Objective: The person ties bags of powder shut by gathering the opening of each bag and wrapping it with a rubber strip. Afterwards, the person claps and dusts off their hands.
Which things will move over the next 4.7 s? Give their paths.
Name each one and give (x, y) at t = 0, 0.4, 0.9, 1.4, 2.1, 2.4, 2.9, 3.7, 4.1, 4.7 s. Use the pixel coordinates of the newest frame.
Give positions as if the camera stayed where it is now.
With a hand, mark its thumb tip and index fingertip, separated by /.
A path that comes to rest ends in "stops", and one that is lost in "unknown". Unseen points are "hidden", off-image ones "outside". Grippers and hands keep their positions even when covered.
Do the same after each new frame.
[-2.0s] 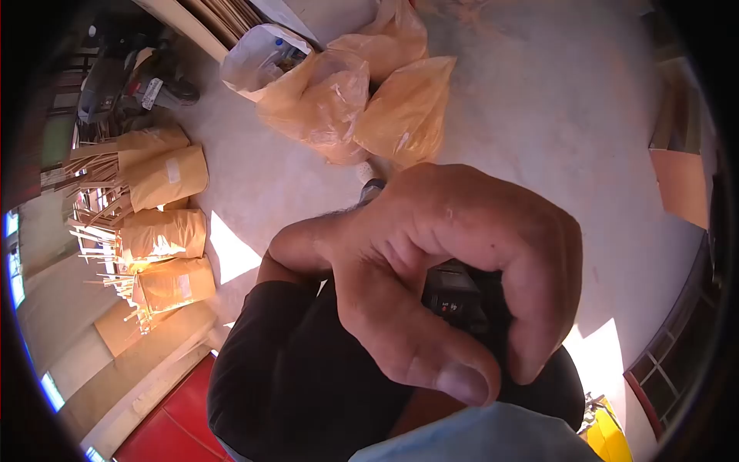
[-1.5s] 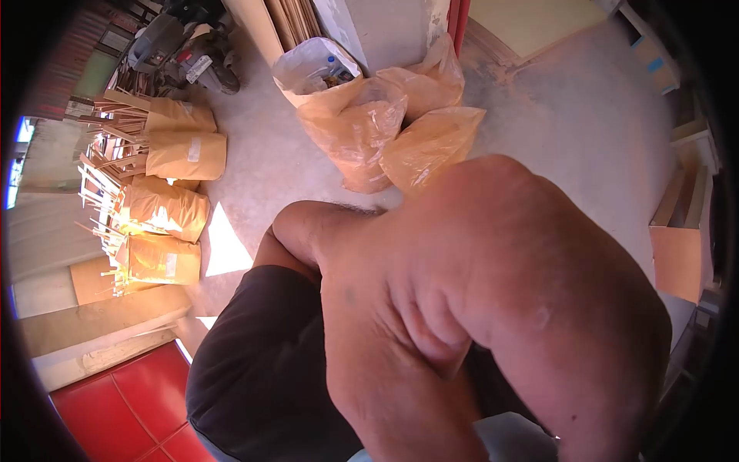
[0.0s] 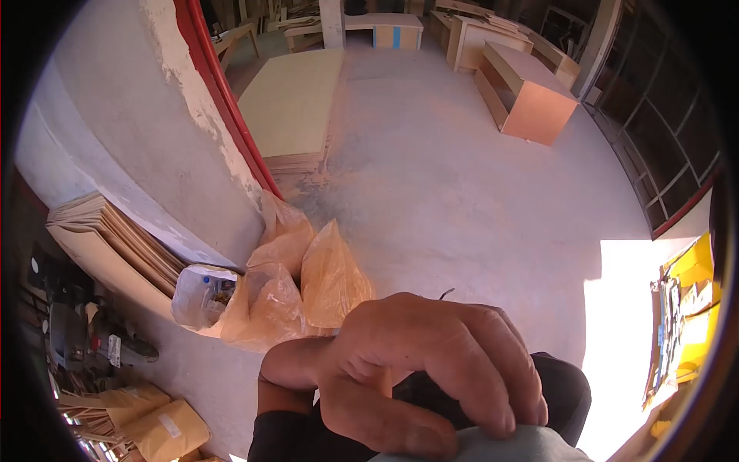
single black rubber strip: hidden hidden hidden (439, 332) (217, 409) (187, 405) (168, 340) (191, 310) (194, 319) (161, 295)
bunch of black rubber strips: hidden hidden hidden (426, 312) (188, 408) (167, 410) (108, 396) (96, 182) (82, 201) (105, 219)
left hand: (423, 432)/(502, 410) (506, 392)/(504, 386) (553, 426)/(626, 355) (443, 244)/(451, 232) (189, 411)/(194, 403) (166, 410)/(168, 406) (104, 405)/(105, 393) (89, 186)/(92, 181) (94, 195)/(95, 183) (151, 300)/(164, 302)
right hand: (428, 321)/(431, 328) (441, 334)/(443, 335) (428, 318)/(433, 325) (410, 317)/(416, 326) (204, 406)/(219, 411) (180, 401)/(189, 405) (157, 338)/(163, 341) (188, 315)/(193, 317) (191, 326)/(198, 329) (159, 300)/(161, 295)

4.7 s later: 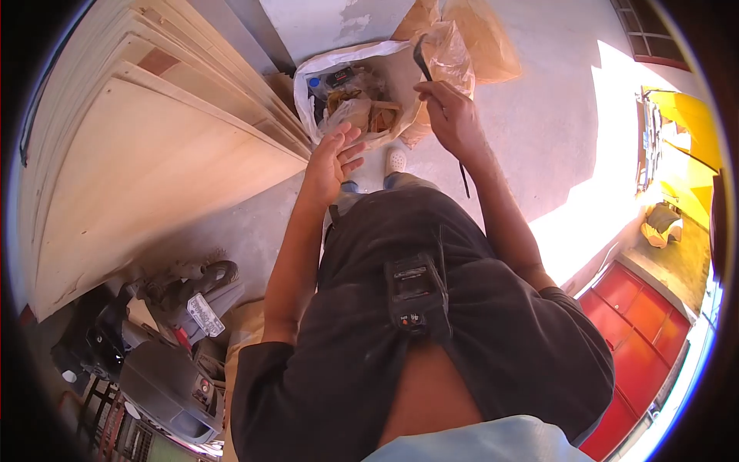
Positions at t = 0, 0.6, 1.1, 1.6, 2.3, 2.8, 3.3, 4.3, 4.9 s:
orange plastic bag of powder: (448, 67) (448, 67) (437, 77) (436, 83) (442, 78) (458, 96) (465, 88) (458, 97) (463, 96)
single black rubber strip: (432, 85) (497, 103) (460, 93) (475, 98) (509, 109) (525, 116) (526, 103) (527, 100) (501, 94)
left hand: (336, 132)/(345, 124) (459, 96)/(444, 99) (442, 89)/(417, 78) (421, 75)/(410, 68) (412, 65)/(404, 64) (397, 81)/(399, 72) (403, 83)/(406, 79) (476, 106)/(475, 82) (460, 87)/(458, 83)
right hand: (432, 98)/(422, 88) (490, 87)/(487, 87) (440, 91)/(453, 79) (468, 85)/(469, 87) (495, 92)/(501, 95) (521, 98)/(518, 100) (522, 87)/(521, 92) (522, 91)/(521, 91) (499, 101)/(500, 99)

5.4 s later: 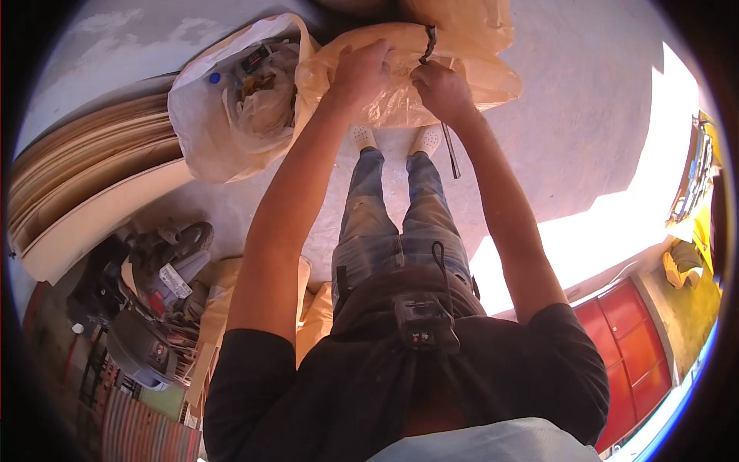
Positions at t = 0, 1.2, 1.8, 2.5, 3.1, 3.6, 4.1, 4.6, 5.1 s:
orange plastic bag of powder: (402, 75) (410, 79) (420, 87) (420, 78) (421, 77) (411, 73) stops
single black rubber strip: (436, 92) (459, 96) (497, 85) (484, 59) (489, 87) (449, 61) (460, 57) (455, 55) (461, 57)
left hand: (382, 59)/(389, 45) (432, 89)/(423, 63) (408, 97)/(414, 86) (427, 71)/(423, 54) (422, 73)/(419, 63) (426, 90)/(430, 74) (409, 85)/(422, 74) (415, 65)/(417, 48) (389, 63)/(387, 52)
right hand: (419, 84)/(419, 79) (439, 67)/(440, 63) (478, 109)/(491, 67) (444, 62)/(440, 55) (465, 103)/(475, 96) (438, 82)/(439, 75) (418, 102)/(415, 60) (402, 77)/(401, 59) (408, 75)/(408, 59)

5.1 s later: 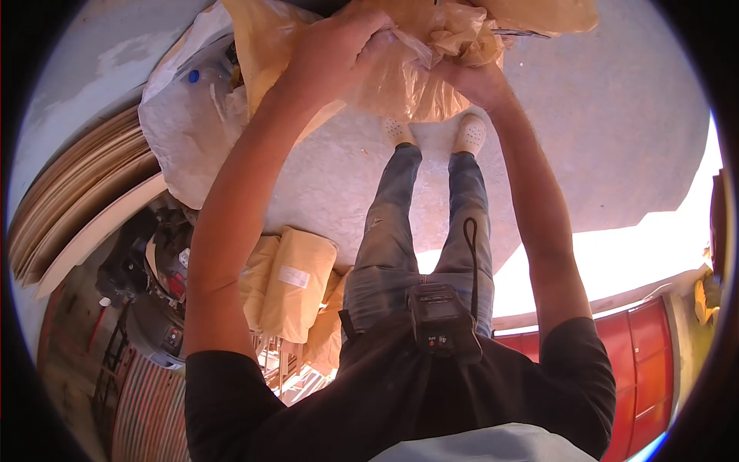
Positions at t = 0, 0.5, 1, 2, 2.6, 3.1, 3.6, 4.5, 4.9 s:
orange plastic bag of powder: (421, 58) (406, 63) (409, 61) (388, 43) (402, 44) (403, 45) (399, 48) (407, 51) (405, 46)
single black rubber strip: (508, 32) (511, 34) (506, 32) (387, 40) (473, 12) (423, 5) (452, 22) (445, 12) (467, 28)
left hand: (385, 42)/(381, 24) (344, 35)/(348, 23) (376, 40)/outside (420, 39)/(403, 6) (430, 56)/(420, 31) (442, 48)/(432, 24) (445, 56)/(437, 28) (441, 53)/(433, 35) (433, 49)/(424, 32)
right hand: (423, 58)/(423, 32) (412, 50)/(425, 20) (415, 41)/(423, 25) (392, 83)/(384, 59) (461, 43)/(457, 13) (434, 58)/(436, 38) (496, 52)/(496, 52) (441, 66)/(462, 49) (491, 39)/(489, 41)

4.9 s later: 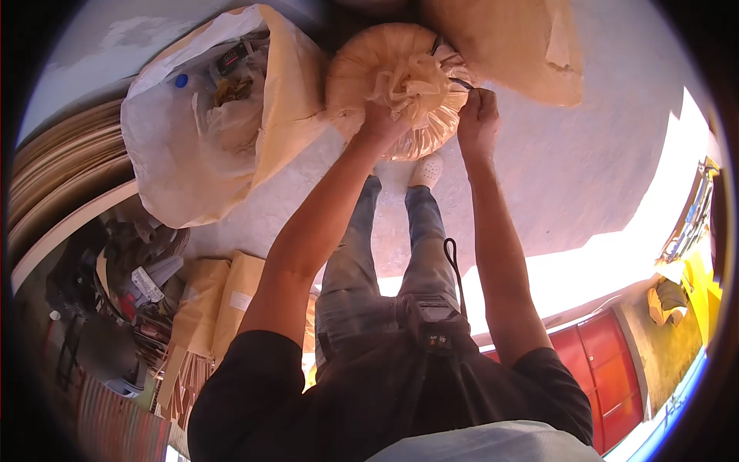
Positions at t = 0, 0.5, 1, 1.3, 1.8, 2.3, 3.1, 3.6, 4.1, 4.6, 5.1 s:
orange plastic bag of powder: (401, 90) (388, 102) (392, 98) (396, 94) (405, 95) (408, 95) (389, 93) (401, 94) (401, 100) (390, 107) (382, 100)
single black rubber strip: (457, 81) (379, 54) (390, 52) (394, 66) (416, 116) (363, 81) (398, 61) (414, 103) (427, 120) (361, 132) (385, 83)
left hand: (425, 96)/(420, 80) (419, 84)/(413, 74) (417, 104)/(423, 82) (421, 95)/(422, 64) (421, 81)/(408, 70) (419, 99)/(410, 82) (413, 104)/(408, 84) (398, 85)/(399, 69) (416, 94)/(393, 68) (382, 99)/(394, 109) (381, 89)/(372, 78)
right hand: (475, 93)/(472, 94) (402, 45)/(397, 44) (426, 68)/(417, 63) (443, 67)/(439, 61) (420, 157)/(421, 164) (324, 77)/(315, 78) (410, 15)/(407, 27) (437, 117)/(444, 130) (457, 141)/(443, 150) (358, 114)/(361, 112) (381, 61)/(386, 65)

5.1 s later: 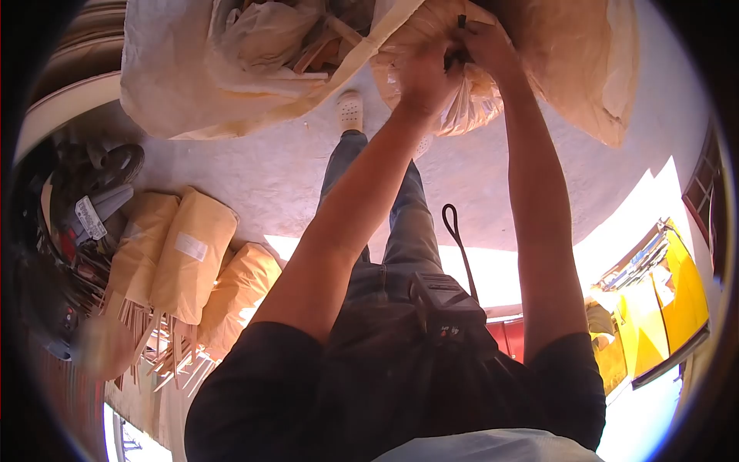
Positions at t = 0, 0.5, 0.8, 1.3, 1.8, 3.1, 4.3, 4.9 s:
orange plastic bag of powder: (445, 67) (447, 66) (450, 69) (448, 67) (442, 65) (456, 69) (456, 66) (461, 71)
single black rubber strip: (455, 53) (458, 63) (456, 74) (467, 74) (454, 71) (462, 60) (471, 90) (446, 91)
left hand: (455, 57)/(449, 43) (459, 70)/(453, 71) (461, 60)/(462, 77) (468, 72)/(462, 80) (454, 64)/(458, 70) (445, 59)/(445, 49) (465, 81)/(464, 77) (450, 85)/(455, 79)
right hand: (457, 32)/(456, 36) (472, 70)/(471, 49) (473, 81)/(469, 62) (486, 79)/(478, 81) (467, 52)/(462, 49) outside (479, 111)/(470, 113) (439, 122)/(439, 113)

